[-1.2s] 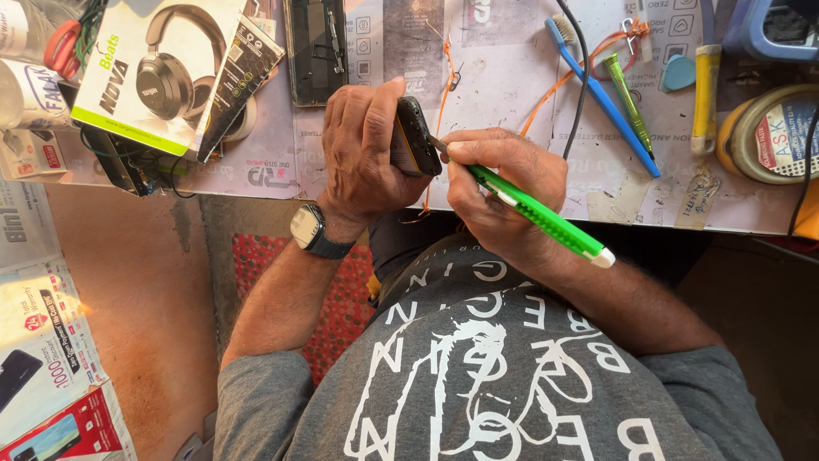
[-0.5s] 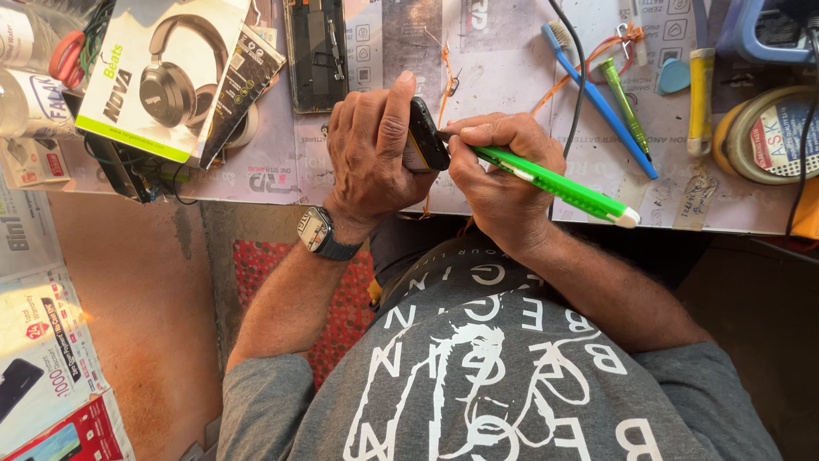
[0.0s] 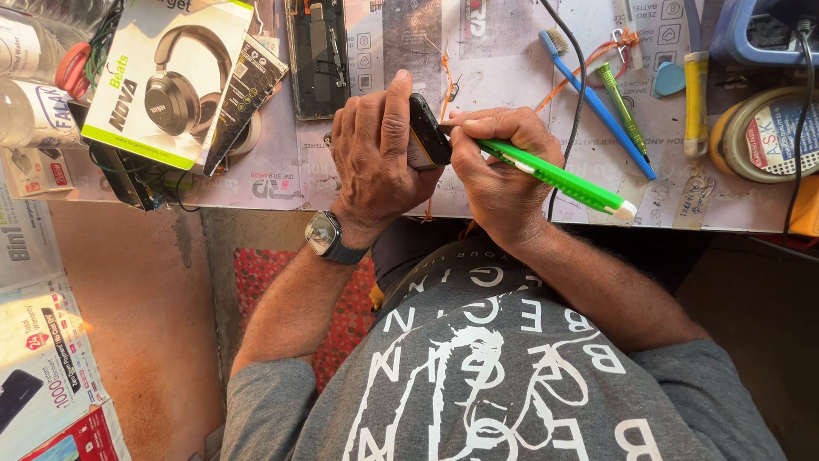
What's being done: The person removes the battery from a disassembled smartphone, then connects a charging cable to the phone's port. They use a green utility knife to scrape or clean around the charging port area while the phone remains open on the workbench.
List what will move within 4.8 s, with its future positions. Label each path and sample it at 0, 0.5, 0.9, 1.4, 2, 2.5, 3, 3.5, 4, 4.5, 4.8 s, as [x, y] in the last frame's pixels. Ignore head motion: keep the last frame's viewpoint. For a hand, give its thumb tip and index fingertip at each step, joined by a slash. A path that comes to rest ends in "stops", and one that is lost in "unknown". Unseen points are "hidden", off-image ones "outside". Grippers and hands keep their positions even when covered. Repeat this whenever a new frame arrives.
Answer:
black smartphone: [426, 132] [427, 137] [426, 140] [428, 143] [428, 146] [425, 144] [419, 143] [399, 154] [396, 161] [398, 158] [401, 155]
green utility knife: [544, 172] [547, 182] [540, 189] [542, 191] [543, 191] [543, 195] [530, 198] [535, 221] [522, 225] [508, 228] [502, 235]
left hand: [456, 136]/[401, 72] [452, 136]/[405, 74] [446, 133]/[407, 80] [443, 133]/[408, 82] [439, 133]/[407, 83] [440, 132]/[405, 83] [440, 131]/[396, 81] [419, 142]/[370, 97] [422, 145]/[366, 106] [426, 146]/[370, 106] [424, 144]/[373, 103]
right hand: [458, 131]/[473, 129] [455, 134]/[471, 135] [454, 143]/[469, 144] [456, 144]/[468, 146] [456, 144]/[468, 146] [454, 146]/[470, 148] [446, 145]/[465, 147] [436, 166]/[458, 165] [424, 174]/[444, 169] [420, 165]/[438, 170] [420, 167]/[437, 171]

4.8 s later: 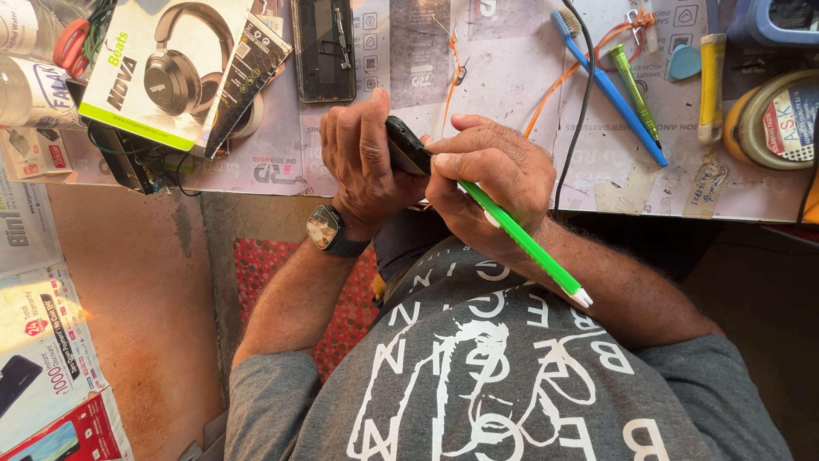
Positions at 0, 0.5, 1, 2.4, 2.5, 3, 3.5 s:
black smartphone: [407, 146] [412, 148] [405, 144] [420, 147] [418, 147] [423, 151] [429, 148]
green utility knife: [512, 229] [507, 227] [518, 222] [513, 226] [514, 224] [524, 204] [535, 145]
left hand: [431, 134]/[380, 91] [435, 136]/[386, 90] [431, 130]/[376, 88] [440, 139]/[395, 92] [440, 139]/[396, 92] [440, 138]/[403, 96] [445, 135]/[407, 90]
right hand: [428, 158]/[447, 162] [432, 161]/[449, 167] [429, 158]/[450, 160] [439, 165]/[453, 165] [439, 166]/[453, 166] [450, 163]/[458, 158] [461, 152]/[472, 147]

